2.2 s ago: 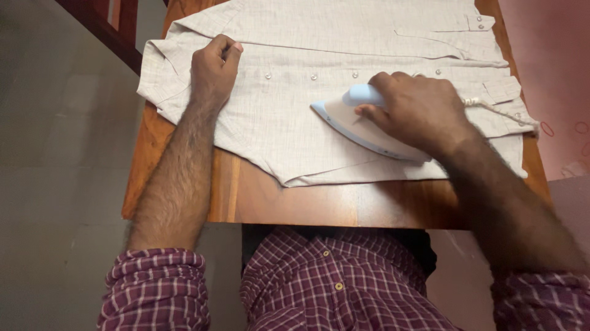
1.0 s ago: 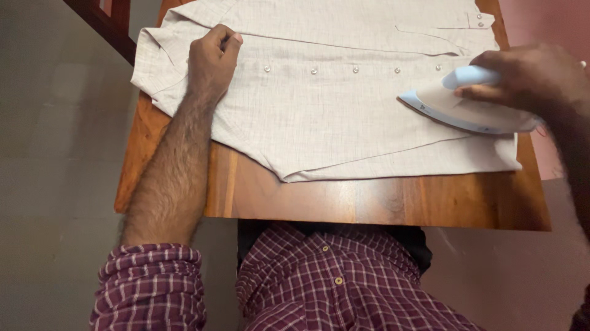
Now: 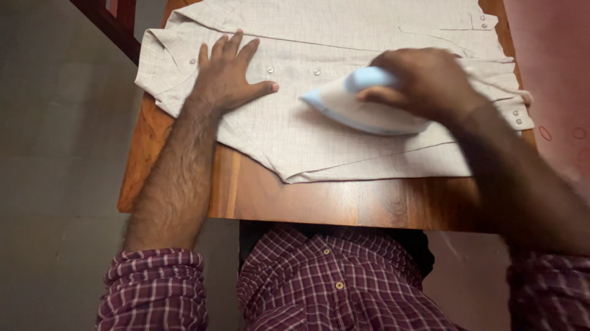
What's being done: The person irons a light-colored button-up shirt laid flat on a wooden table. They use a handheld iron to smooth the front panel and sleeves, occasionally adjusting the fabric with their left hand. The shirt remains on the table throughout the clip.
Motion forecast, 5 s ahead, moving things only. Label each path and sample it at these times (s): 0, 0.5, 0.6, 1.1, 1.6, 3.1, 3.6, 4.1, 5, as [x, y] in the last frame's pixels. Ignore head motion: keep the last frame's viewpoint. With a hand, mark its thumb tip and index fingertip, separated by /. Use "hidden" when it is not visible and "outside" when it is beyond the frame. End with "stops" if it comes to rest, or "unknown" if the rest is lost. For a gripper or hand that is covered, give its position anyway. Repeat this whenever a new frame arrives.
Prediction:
white and light blue iron: [371, 104] [295, 121] [293, 122] [294, 105] [302, 129] [333, 145] [328, 130] [332, 135] [337, 108]
left hand: [276, 88]/[252, 40] [276, 91]/[253, 40] [276, 89]/[253, 41] [265, 73]/[250, 42] [267, 73]/[249, 42] [267, 75]/[248, 43] [269, 86]/[247, 43] [259, 75]/[242, 45] [268, 76]/[251, 45]
right hand: [365, 97]/[375, 70] [279, 128]/[285, 89] [274, 127]/[280, 89] [274, 104]/[290, 74] [288, 131]/[296, 101] [327, 147]/[328, 123] [314, 126]/[322, 104] [327, 129]/[326, 107] [323, 84]/[336, 69]

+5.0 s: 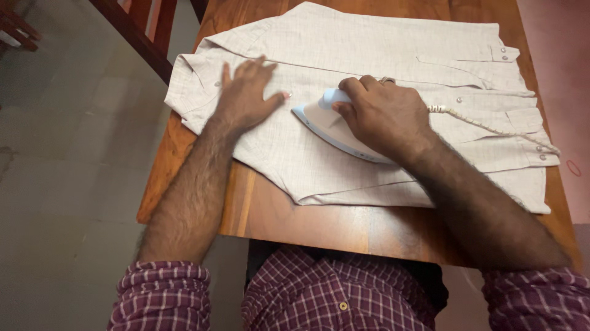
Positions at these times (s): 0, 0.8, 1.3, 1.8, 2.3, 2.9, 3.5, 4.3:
white and light blue iron: [350, 129] [354, 140] [355, 157] [346, 143] [343, 131] [344, 149] [342, 139] [340, 142]
left hand: [286, 96]/[272, 67] [294, 114]/[277, 75] [293, 115]/[276, 76] [294, 114]/[277, 75] [292, 113]/[276, 75] [292, 112]/[276, 77] [290, 110]/[275, 77] [282, 118]/[271, 76]
right hand: [338, 106]/[350, 92] [343, 134]/[340, 115] [350, 156]/[349, 136] [334, 132]/[336, 115] [328, 114]/[338, 96] [343, 137]/[334, 122] [339, 124]/[336, 108] [337, 132]/[329, 115]

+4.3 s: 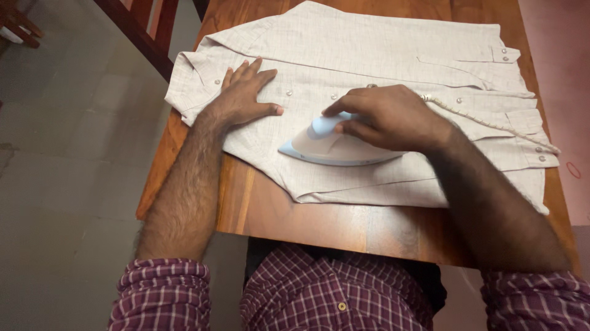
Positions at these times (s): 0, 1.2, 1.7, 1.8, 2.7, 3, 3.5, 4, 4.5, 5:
white and light blue iron: [342, 141] [340, 133] [340, 128] [341, 129] [343, 144] [339, 136] [338, 148] [334, 132] [328, 134] [324, 151]
left hand: [283, 115]/[272, 73] [283, 109]/[273, 76] [282, 108]/[274, 76] [282, 108]/[273, 76] [280, 108]/[279, 73] [293, 98]/[277, 63] [297, 110]/[277, 67] stops
right hand: [339, 131]/[331, 113] [334, 114]/[335, 99] [336, 107]/[338, 91] [337, 110]/[336, 95] [341, 132]/[330, 116] [331, 121]/[327, 106] [352, 132]/[323, 118] [332, 126]/[329, 100] [318, 126]/[314, 106] [325, 144]/[314, 127]

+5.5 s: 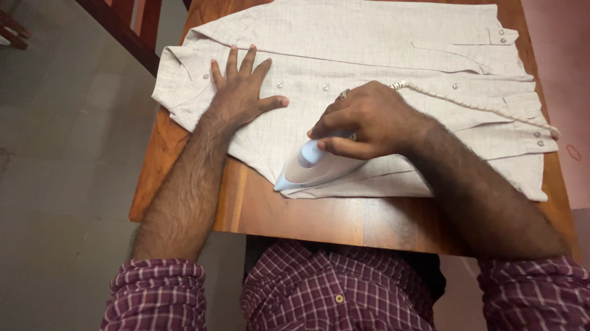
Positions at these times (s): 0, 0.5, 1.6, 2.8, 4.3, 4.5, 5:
white and light blue iron: [324, 158] [325, 161] [322, 142] [323, 145] [330, 118] [331, 119] [362, 125]
left hand: [289, 106]/[267, 63] [289, 105]/[267, 62] [284, 101]/[263, 56] [265, 119]/[260, 65] [269, 86]/[262, 104] [274, 97]/[267, 107] [270, 110]/[268, 105]
right hand: [320, 142]/[317, 135] [321, 144]/[322, 137] [313, 131]/[314, 116] [339, 133]/[315, 120] [326, 102]/[323, 79] [330, 106]/[328, 83] [358, 113]/[354, 89]

